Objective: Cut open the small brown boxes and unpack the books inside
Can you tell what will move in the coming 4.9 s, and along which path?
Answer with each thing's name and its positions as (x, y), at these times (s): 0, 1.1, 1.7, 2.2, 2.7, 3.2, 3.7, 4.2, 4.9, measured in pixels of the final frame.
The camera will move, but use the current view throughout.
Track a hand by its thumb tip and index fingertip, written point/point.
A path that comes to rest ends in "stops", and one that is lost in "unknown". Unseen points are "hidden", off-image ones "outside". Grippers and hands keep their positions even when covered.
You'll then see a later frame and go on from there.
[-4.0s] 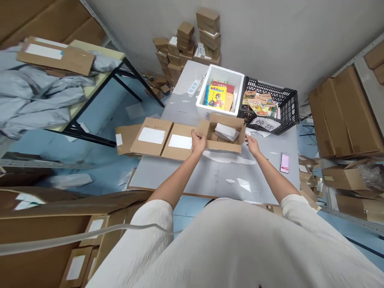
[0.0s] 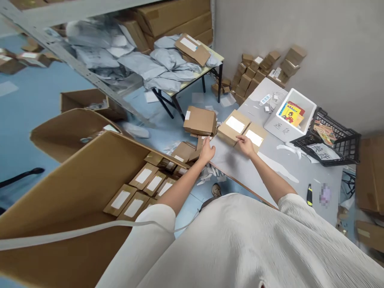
small taped brown box with white labels: (254, 138) (254, 143) (274, 157) (284, 165) (282, 164) (282, 165) (279, 167) (284, 168) (286, 168)
left hand: (214, 147)/(210, 135) (245, 155)/(245, 148) (265, 165)/(267, 160) (278, 173)/(279, 170) (283, 181)/(284, 177) (279, 175)/(280, 174) (275, 166)/(277, 159) (283, 157)/(281, 149) (278, 165)/(278, 155)
right hand: (237, 140)/(235, 138) (259, 157)/(260, 155) (280, 171)/(279, 169) (294, 181)/(292, 177) (291, 168)/(292, 161) (297, 172)/(297, 168) (296, 176)/(298, 170) (307, 171)/(310, 170) (301, 178)/(302, 174)

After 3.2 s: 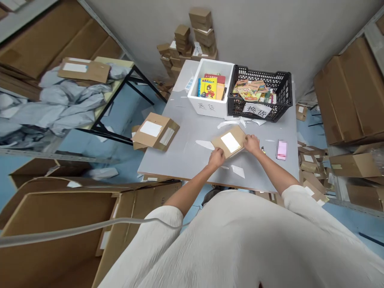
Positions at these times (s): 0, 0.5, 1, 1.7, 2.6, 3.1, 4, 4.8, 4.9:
small taped brown box with white labels: (230, 142) (229, 146) (231, 144) (234, 144) (234, 141) (234, 146) (239, 137) (236, 141) (232, 139)
left hand: (222, 156)/(225, 154) (217, 149)/(219, 141) (220, 137)/(217, 128) (220, 146)/(219, 136) (222, 140)/(218, 130) (221, 145)/(220, 139) (224, 136)/(221, 129) (221, 146)/(226, 143) (218, 145)/(222, 140)
right hand: (245, 143)/(245, 139) (244, 148)/(247, 140) (248, 139)/(256, 135) (247, 148)/(251, 143) (247, 148)/(250, 142) (251, 145)/(251, 144) (255, 141)/(259, 139) (248, 148)/(251, 144) (246, 144)/(249, 140)

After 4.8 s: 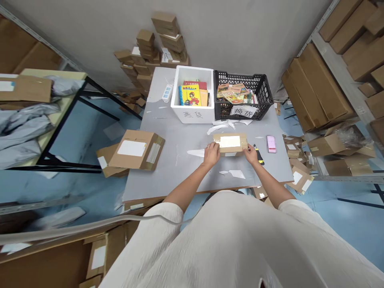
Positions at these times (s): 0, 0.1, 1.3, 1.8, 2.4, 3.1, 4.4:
small taped brown box with white labels: (230, 143) (226, 142) (206, 142) (237, 139) (229, 140) (225, 145) (223, 145)
left hand: (216, 151)/(220, 147) (213, 151)/(216, 145) (194, 148)/(196, 142) (226, 146)/(229, 139) (219, 144)/(217, 134) (212, 152)/(211, 143) (219, 159)/(221, 149)
right hand: (243, 147)/(243, 143) (240, 144)/(241, 140) (215, 147)/(215, 142) (248, 142)/(246, 137) (237, 149)/(236, 144) (241, 151)/(239, 147) (256, 158)/(257, 156)

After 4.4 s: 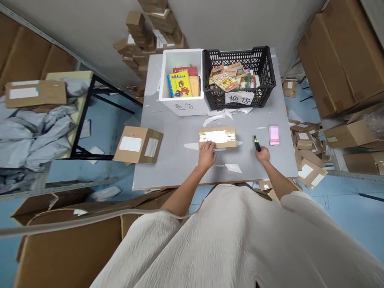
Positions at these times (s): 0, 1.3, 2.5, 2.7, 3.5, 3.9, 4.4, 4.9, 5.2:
black and yellow utility knife: (257, 145) (215, 137) (215, 137) (218, 137) (235, 136) (235, 135) (248, 135) (251, 136) (250, 137)
left hand: (213, 153)/(215, 142) (211, 155)/(215, 143) (212, 154)/(214, 142) (212, 154)/(214, 142) (212, 152)/(212, 141) (213, 150)/(213, 140) (215, 149)/(214, 140) (226, 146)/(228, 136) (227, 146)/(228, 137)
right hand: (257, 151)/(259, 149) (216, 138)/(216, 136) (217, 139)/(218, 138) (220, 139)/(221, 138) (238, 138)/(238, 137) (238, 138)/(237, 136) (251, 137)/(250, 136) (255, 139)/(253, 138) (253, 139)/(252, 139)

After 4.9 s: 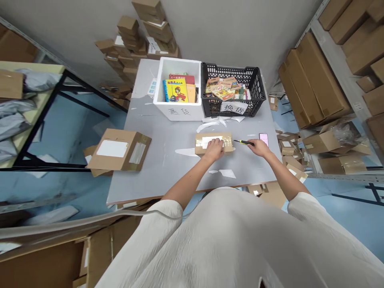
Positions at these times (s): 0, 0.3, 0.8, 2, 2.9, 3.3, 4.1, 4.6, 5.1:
black and yellow utility knife: (245, 142) (244, 143) (240, 141) (240, 147) (241, 147) (239, 146) (243, 141) (222, 136) (227, 145)
left hand: (221, 152)/(223, 142) (222, 152)/(223, 144) (221, 152)/(223, 143) (221, 153)/(224, 144) (220, 143)/(223, 134) (220, 144)/(223, 135) (222, 144)/(223, 136) (213, 153)/(212, 147) (210, 145)/(211, 143)
right hand: (249, 145)/(246, 144) (247, 145)/(245, 145) (244, 142)/(241, 142) (240, 149)/(239, 151) (241, 149)/(239, 144) (239, 149)/(237, 144) (243, 144)/(243, 139) (224, 140)/(222, 135) (228, 148)/(227, 144)

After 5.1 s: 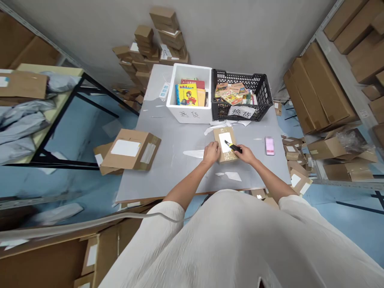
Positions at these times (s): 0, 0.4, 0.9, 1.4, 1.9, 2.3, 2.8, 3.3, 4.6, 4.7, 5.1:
small taped brown box with white labels: (226, 144) (227, 144) (224, 145) (218, 150) stops
black and yellow utility knife: (235, 147) (239, 144) (241, 143) (237, 149) (246, 150) (242, 149) (244, 153) (243, 155) (245, 153) (244, 153) (252, 150)
left hand: (218, 147)/(219, 145) (232, 149)/(227, 140) (225, 159)/(233, 143) (228, 159)/(232, 147) (228, 160)/(232, 150) (227, 159)/(231, 151) (227, 159)/(231, 151) (227, 159)/(232, 151) (227, 151)/(230, 140) stops
right hand: (235, 151)/(234, 147) (238, 148)/(239, 145) (239, 147)/(240, 144) (237, 151)/(237, 150) (247, 152)/(247, 152) (247, 148)/(243, 148) (248, 155)/(247, 158) (246, 157)/(245, 159) (246, 157)/(242, 151) (245, 157)/(242, 151) (252, 154)/(252, 148)

